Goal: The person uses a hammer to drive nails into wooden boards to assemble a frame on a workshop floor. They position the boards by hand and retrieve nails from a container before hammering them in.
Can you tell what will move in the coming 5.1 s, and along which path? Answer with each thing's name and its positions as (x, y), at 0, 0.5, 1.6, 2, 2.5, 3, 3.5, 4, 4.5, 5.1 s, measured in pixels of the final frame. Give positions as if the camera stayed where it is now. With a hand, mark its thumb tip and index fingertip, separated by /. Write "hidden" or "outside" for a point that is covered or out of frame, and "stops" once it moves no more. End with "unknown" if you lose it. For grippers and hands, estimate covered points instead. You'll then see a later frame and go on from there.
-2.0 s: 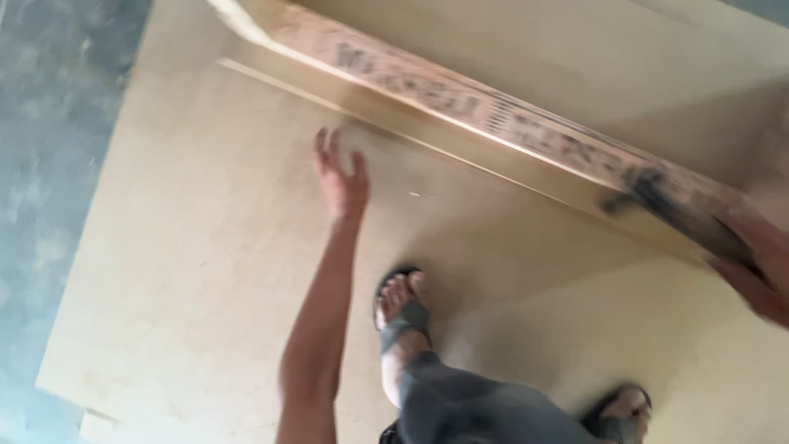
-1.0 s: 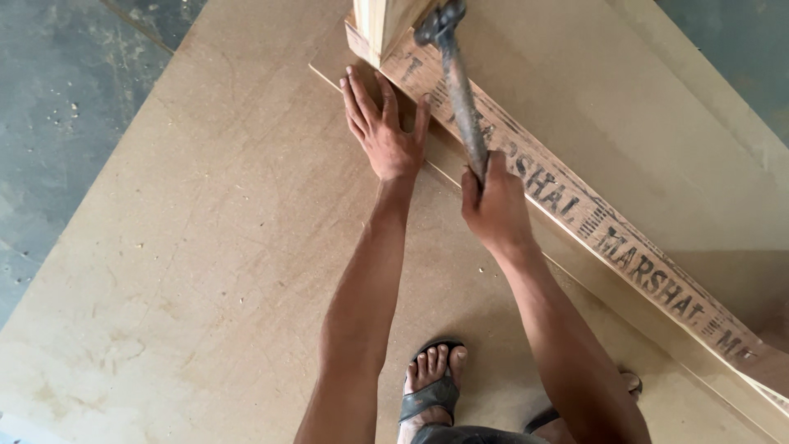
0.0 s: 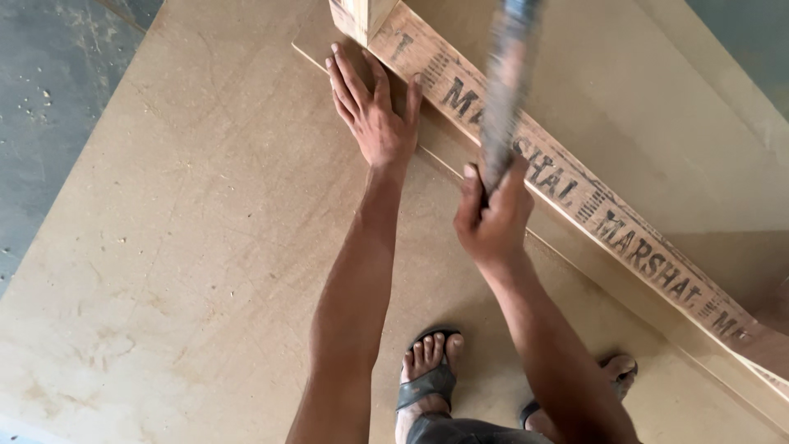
ball-peen hammer: (503, 105) (503, 96) (548, 106) (524, 97) (438, 80) (446, 83) (458, 82) (617, 249) (716, 414) (674, 415)
left hand: (418, 81)/(369, 55) (419, 83)/(370, 57) (386, 90)/(368, 47) (388, 90)/(369, 49) (388, 89)/(364, 49) (390, 90)/(369, 50) (389, 87)/(373, 49) (448, 80)/(425, 39) (673, 327)/(715, 301) (716, 342)/(748, 306)
right hand: (474, 168)/(485, 158) (465, 162)/(461, 174) (498, 159)/(506, 151) (476, 162)/(498, 148) (454, 162)/(460, 158) (454, 153)/(462, 148) (459, 144)/(470, 142) (579, 301)/(588, 309) (675, 418)/(668, 419) (654, 416)/(640, 409)

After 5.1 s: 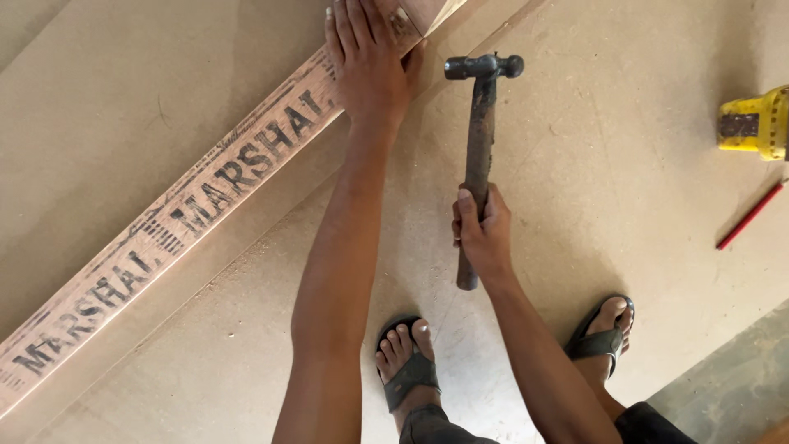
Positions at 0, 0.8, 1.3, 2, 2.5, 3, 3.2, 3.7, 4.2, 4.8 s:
ball-peen hammer: (478, 154) (463, 74) (477, 63) (462, 70) (494, 69) (512, 77) (515, 68) (517, 72) (561, 72) (492, 62)
left hand: (417, 39)/outside (423, 35)/outside (422, 38)/outside (422, 38)/outside (422, 41)/(355, 3) (422, 36)/(364, 1) (423, 39)/(368, 14) (419, 41)/(368, 22) (424, 38)/(358, 0) (396, 139)/(364, 96)
right hand: (462, 191)/(460, 194) (473, 146)/(493, 121) (476, 121)/(496, 99) (473, 125)/(495, 106) (484, 124)/(506, 104) (502, 120)/(527, 103) (495, 113)/(518, 93) (488, 112)/(512, 94) (530, 119)/(549, 105) (469, 126)/(492, 113)

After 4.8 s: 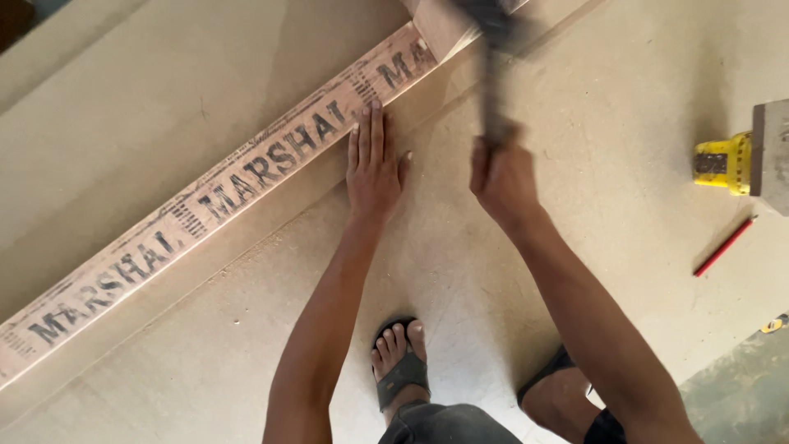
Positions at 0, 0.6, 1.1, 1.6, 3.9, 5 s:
ball-peen hammer: (496, 89) (509, 90) (468, 95) (442, 81) (501, 180) (395, 152)
left hand: (408, 152)/(384, 112) (399, 146)/(381, 109) (398, 148)/(382, 110) (398, 147)/(379, 110) (414, 106)/(402, 75) (305, 213)/(287, 189)
right hand: (474, 141)/(494, 132) (472, 145)/(488, 133) (458, 141)/(475, 133) (452, 136)/(469, 123) (481, 205)/(481, 203) (395, 207)/(406, 196)

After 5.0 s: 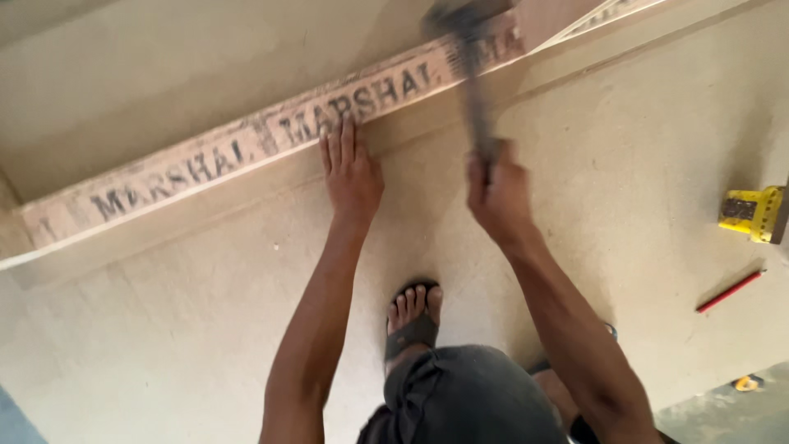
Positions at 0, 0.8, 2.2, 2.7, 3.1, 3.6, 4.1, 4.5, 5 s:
ball-peen hammer: (476, 105) (476, 88) (475, 127) (389, 127) (414, 107) (424, 100) (389, 123) (453, 121) (335, 152)
left hand: (366, 150)/(357, 122) (356, 151)/(352, 112) (310, 179)/(290, 139) (303, 180)/(291, 140) (301, 175)/(289, 133) (300, 177)/(288, 132) (300, 174)/(289, 133) (267, 202)/(250, 153) (269, 201)/(253, 154)
right hand: (463, 157)/(474, 149) (469, 142)/(484, 135) (427, 162)/(433, 164) (409, 167)/(420, 159) (418, 150)/(429, 137) (413, 164)/(429, 156) (404, 163)/(417, 151) (389, 174)/(390, 162) (347, 190)/(347, 167)

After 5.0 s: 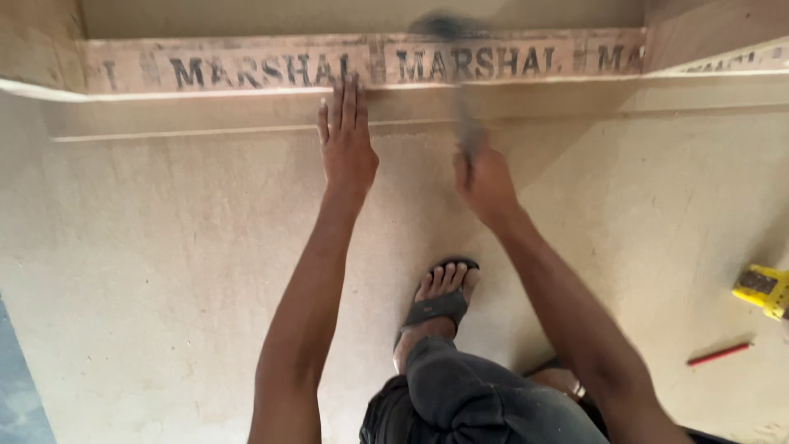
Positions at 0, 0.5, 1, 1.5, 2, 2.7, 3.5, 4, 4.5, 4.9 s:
ball-peen hammer: (464, 105) (455, 91) (493, 80) (506, 97) (447, 99) (345, 88) (385, 51) (431, 94) (348, 100) (335, 95)
left hand: (349, 139)/(358, 85) (347, 127)/(358, 79) (348, 131)/(356, 81) (350, 131)/(359, 82) (337, 136)/(331, 87) (291, 131)/(262, 98) (303, 155)/(279, 121) (303, 155)/(279, 122) (306, 153)/(282, 121) (236, 147)/(198, 121)
right hand: (458, 147)/(468, 124) (464, 140)/(480, 127) (478, 136)/(493, 128) (479, 150)/(486, 144) (447, 140)/(461, 134) (377, 151)/(377, 139) (387, 121)/(392, 112) (386, 141)/(382, 128) (380, 143)/(382, 126) (350, 127)/(354, 118)

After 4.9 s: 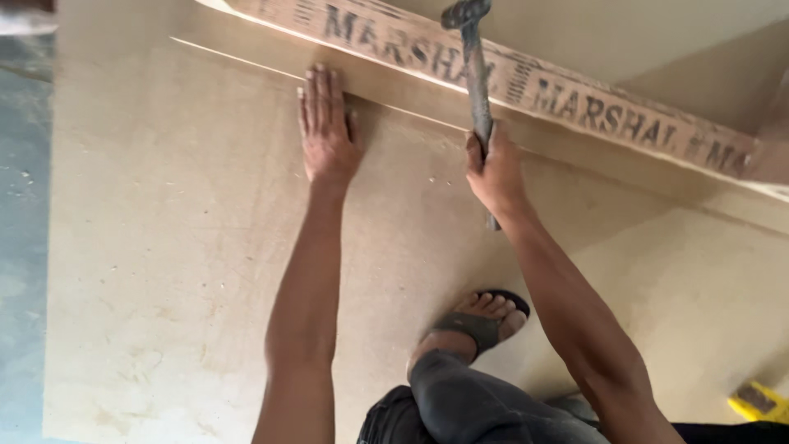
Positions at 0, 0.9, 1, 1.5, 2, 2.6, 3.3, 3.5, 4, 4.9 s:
ball-peen hammer: (478, 96) (436, 59) (503, 15) (456, 78) (405, 69) (401, 72) (585, 145) (608, 153) (708, 352) (680, 349)
yellow nail container: (759, 403) (759, 403) (759, 403) (759, 403) (759, 403) (759, 403) (759, 403) (759, 403) (759, 403) outside
left hand: (350, 107)/(329, 69) (351, 116)/(331, 75) (351, 118)/(332, 79) (349, 110)/(329, 71) (351, 112)/(330, 72) (348, 110)/(327, 71) (300, 52)/(255, 46) (325, 74)/(282, 63) (724, 190)/(772, 136) (709, 182)/(716, 168)
right hand: (478, 132)/(485, 125) (438, 107)/(433, 103) (459, 106)/(456, 98) (429, 116)/(430, 106) (419, 110)/(426, 94) (409, 118)/(421, 103) (606, 204)/(622, 199) (686, 220)/(702, 206) (752, 395)/(774, 393) outside

